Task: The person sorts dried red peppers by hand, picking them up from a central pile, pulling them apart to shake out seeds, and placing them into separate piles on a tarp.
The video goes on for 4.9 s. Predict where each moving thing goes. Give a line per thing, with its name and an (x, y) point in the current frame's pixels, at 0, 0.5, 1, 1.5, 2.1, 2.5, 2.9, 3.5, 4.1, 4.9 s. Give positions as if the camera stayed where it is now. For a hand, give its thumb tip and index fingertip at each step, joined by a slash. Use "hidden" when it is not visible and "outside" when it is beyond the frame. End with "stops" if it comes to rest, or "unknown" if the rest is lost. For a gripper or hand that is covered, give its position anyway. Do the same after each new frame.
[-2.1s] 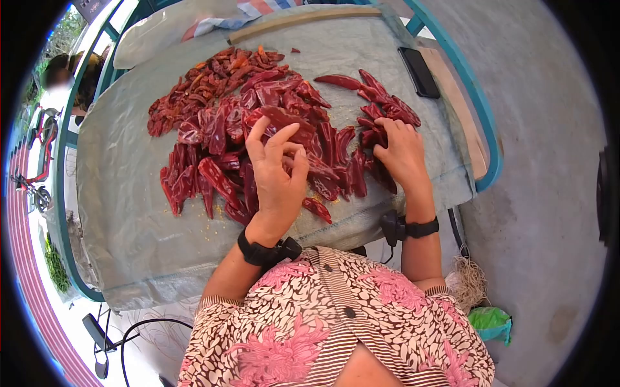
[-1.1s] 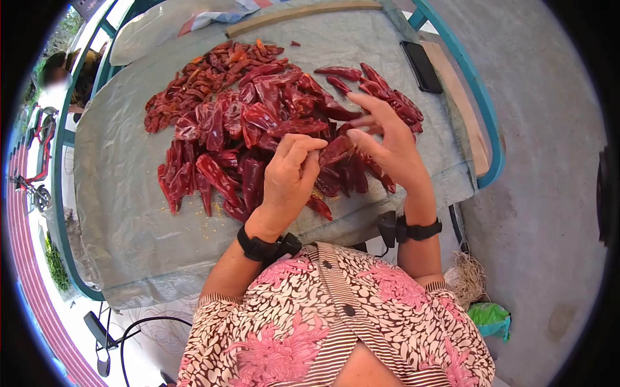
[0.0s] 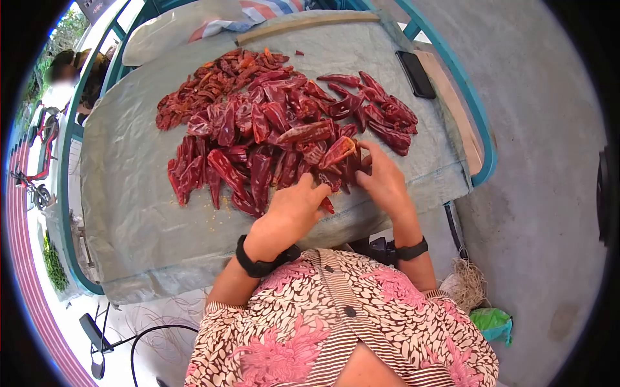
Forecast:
wrinkled dried red pepper: hidden hidden hidden hidden hidden hidden (415, 110) (415, 110) (399, 105) (376, 68)
smooth dark red pepper: hidden (324, 138) (324, 138) (379, 149) (362, 157) (362, 157) hidden hidden hidden hidden
left hand: (317, 211)/(326, 193) (312, 177)/(311, 153) (307, 174)/(306, 153) (367, 171)/(363, 145) (351, 178)/(333, 157) (362, 179)/(352, 163) (382, 151)/(366, 147) (305, 145)/(288, 132) (275, 149)/(245, 140) (277, 149)/(246, 140)
right hand: (358, 173)/(363, 145) (399, 147)/(405, 126) (410, 147)/(410, 138) (408, 141)/(408, 128) (393, 127)/(390, 108) (386, 122)/(385, 107) (393, 163)/(381, 145) (395, 143)/(389, 127) (402, 117)/(401, 96) (372, 76)/(367, 68)

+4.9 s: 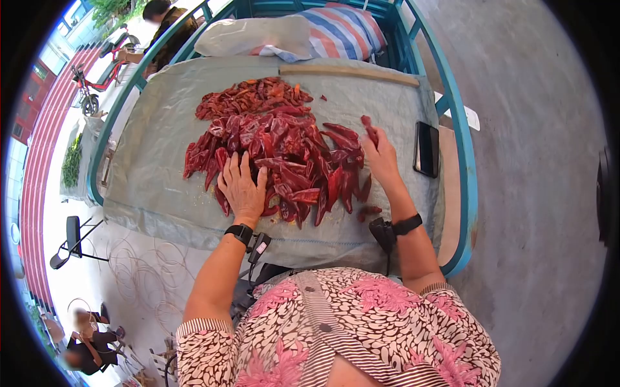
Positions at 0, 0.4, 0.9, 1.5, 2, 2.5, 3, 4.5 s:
wrinkled dried red pepper: (370, 131) (387, 147) (386, 146) (385, 144) (384, 160) stops
left hand: (263, 169)/(244, 153) (263, 169)/(245, 153) (263, 170)/(244, 153) (264, 169)/(245, 154) (263, 169)/(245, 154) (262, 169)/(246, 155) (263, 169)/(246, 155) (253, 140)/(240, 118)
right hand: (363, 137)/(367, 128) (385, 143)/(397, 130) (346, 147)/(348, 130) (385, 154)/(387, 143) (384, 189)/(384, 173) (368, 199)/(372, 181) (357, 195)/(370, 169) (376, 217)/(369, 208)

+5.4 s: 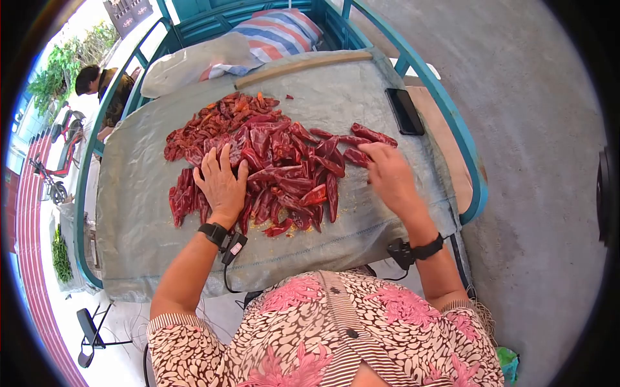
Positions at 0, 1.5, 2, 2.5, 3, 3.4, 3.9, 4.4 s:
orange-tipped dried red pepper: (314, 195) (314, 195) (314, 195) (314, 195) (314, 195) (330, 180) hidden hidden
right hand: (367, 167)/(362, 147) (393, 143)/(394, 134) (367, 174)/(364, 160) (336, 197)/(342, 172) (360, 174)/(364, 145) (341, 192)/(329, 168) (380, 155)/(365, 144) (330, 141)/(323, 133)

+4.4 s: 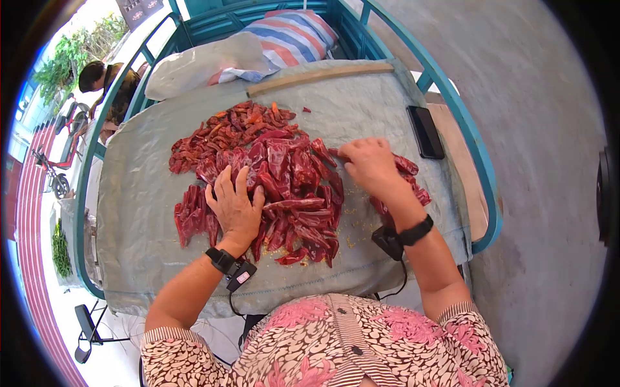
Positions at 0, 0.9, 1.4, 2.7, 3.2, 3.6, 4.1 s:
left hand: (258, 190)/(244, 169) (257, 189)/(244, 168) (259, 189)/(245, 169) (295, 184)/(292, 165) (228, 232)/(237, 216) (321, 205)/(328, 189) (324, 164)/(334, 171)
right hand: (351, 165)/(344, 155) (348, 149)/(350, 130) (339, 169)/(328, 150) (316, 225)/(307, 213) (364, 185)/(357, 175) (348, 213)/(338, 194) (351, 231)/(352, 213)

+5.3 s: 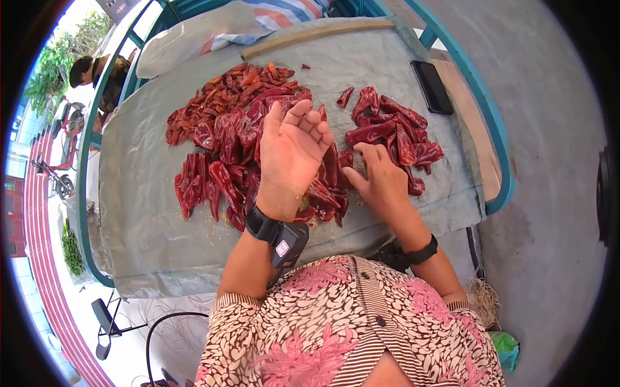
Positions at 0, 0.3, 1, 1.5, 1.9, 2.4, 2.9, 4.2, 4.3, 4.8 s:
glossy bright red pepper: hidden hidden hidden hidden hidden (340, 165) (369, 119) (361, 125) stops
left hand: (275, 104)/(305, 103) (315, 123)/(321, 119) (338, 159)/(342, 153) (325, 140)/(324, 112) (317, 143)/(315, 123) (326, 174)/(334, 152) (320, 168)/(320, 145) (347, 179)/(340, 155) (340, 178)/(336, 159) (328, 170)/(321, 141)
right hand: (352, 171)/(357, 148) (348, 182)/(351, 161) (401, 145)/(411, 126) (400, 144)/(413, 117) (394, 153)/(403, 127) (359, 167)/(348, 148) (366, 152)/(368, 122) (357, 150)/(355, 127) (365, 143)/(364, 121) (341, 172)/(338, 140)

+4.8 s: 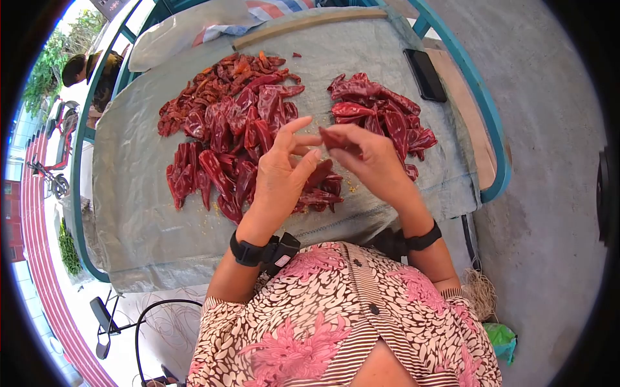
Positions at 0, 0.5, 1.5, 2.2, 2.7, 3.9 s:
short curled dried red pepper: hidden (311, 163) (311, 130) stops
left hand: (318, 155)/(310, 125) (297, 177)/(299, 158) (297, 169)/(297, 164) (294, 187)/(292, 163) (308, 181)/(303, 155) (301, 198)/(296, 183)
right hand: (330, 156)/(327, 125) (337, 189)/(333, 169) (384, 122)/(382, 100) (353, 147)/(340, 127) (331, 168)/(327, 145) (328, 193)/(319, 170)

